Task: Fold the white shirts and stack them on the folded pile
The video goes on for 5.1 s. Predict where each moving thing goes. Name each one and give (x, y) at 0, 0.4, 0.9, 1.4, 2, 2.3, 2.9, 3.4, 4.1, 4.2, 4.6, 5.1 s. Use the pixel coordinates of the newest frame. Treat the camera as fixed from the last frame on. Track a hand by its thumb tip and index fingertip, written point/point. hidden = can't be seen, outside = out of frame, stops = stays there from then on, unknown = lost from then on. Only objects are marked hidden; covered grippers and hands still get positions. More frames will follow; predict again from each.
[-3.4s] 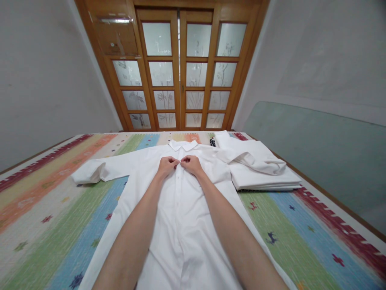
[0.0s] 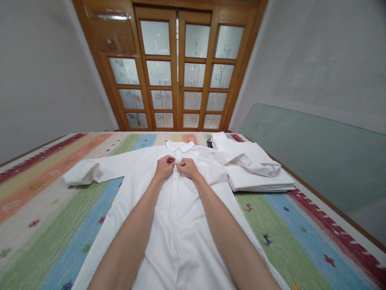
right hand: (178, 166)/(179, 172) (178, 165)/(178, 170) (179, 165)/(179, 171) (177, 165)/(176, 169) (178, 164)/(175, 165) stops

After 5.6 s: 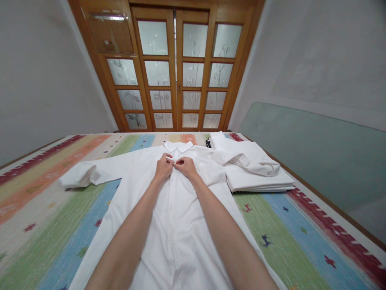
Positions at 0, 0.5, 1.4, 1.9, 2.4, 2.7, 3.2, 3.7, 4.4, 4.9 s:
left hand: (173, 163)/(173, 158) (172, 163)/(173, 161) (168, 172)/(165, 164) (155, 171)/(147, 162) (159, 161)/(154, 156) (159, 157)/(155, 152) (158, 157)/(156, 153) (162, 176)/(160, 167) (154, 226)/(160, 213) (146, 220)/(148, 225)
right hand: (174, 164)/(174, 166) (176, 165)/(175, 166) (176, 174)/(180, 164) (182, 166)/(185, 159) (182, 155)/(184, 153) (181, 152)/(184, 149) (176, 159)/(182, 152) (176, 189)/(178, 173) (201, 237)/(197, 231) (213, 230)/(210, 234)

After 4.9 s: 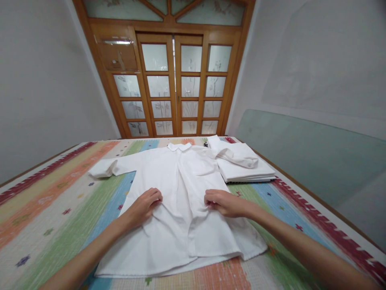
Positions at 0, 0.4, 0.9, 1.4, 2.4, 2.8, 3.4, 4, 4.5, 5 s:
left hand: (159, 202)/(161, 206) (176, 190)/(178, 184) (184, 197)/(184, 186) (183, 195)/(183, 185) (182, 193)/(183, 182) (180, 192)/(179, 182) (183, 196)/(184, 191) (183, 197)/(183, 204) (181, 194)/(179, 205) (181, 192)/(175, 204)
right hand: (211, 208)/(209, 211) (192, 201)/(195, 204) (178, 163)/(178, 159) (176, 159)/(176, 161) (178, 161)/(179, 156) (188, 159)/(193, 155) (187, 164)/(188, 158) (189, 179)/(187, 170) (196, 175)/(195, 168) (203, 187)/(202, 177)

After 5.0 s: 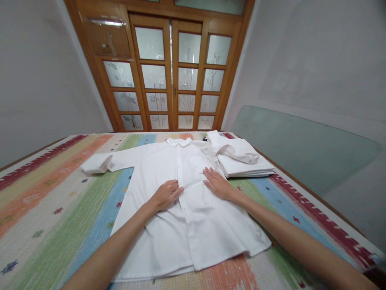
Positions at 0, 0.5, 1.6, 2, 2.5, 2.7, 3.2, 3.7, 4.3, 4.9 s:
left hand: (183, 187)/(177, 200) (183, 192)/(180, 200) (177, 173)/(179, 171) (177, 170)/(178, 171) (178, 169)/(177, 171) (177, 170)/(178, 171) (177, 169)/(179, 168) (179, 168)/(174, 167) (175, 170)/(176, 168) (177, 171)/(178, 171)
right hand: (204, 182)/(202, 172) (223, 201)/(221, 189) (183, 169)/(181, 169) (174, 164)/(180, 170) (182, 168)/(181, 170) stops

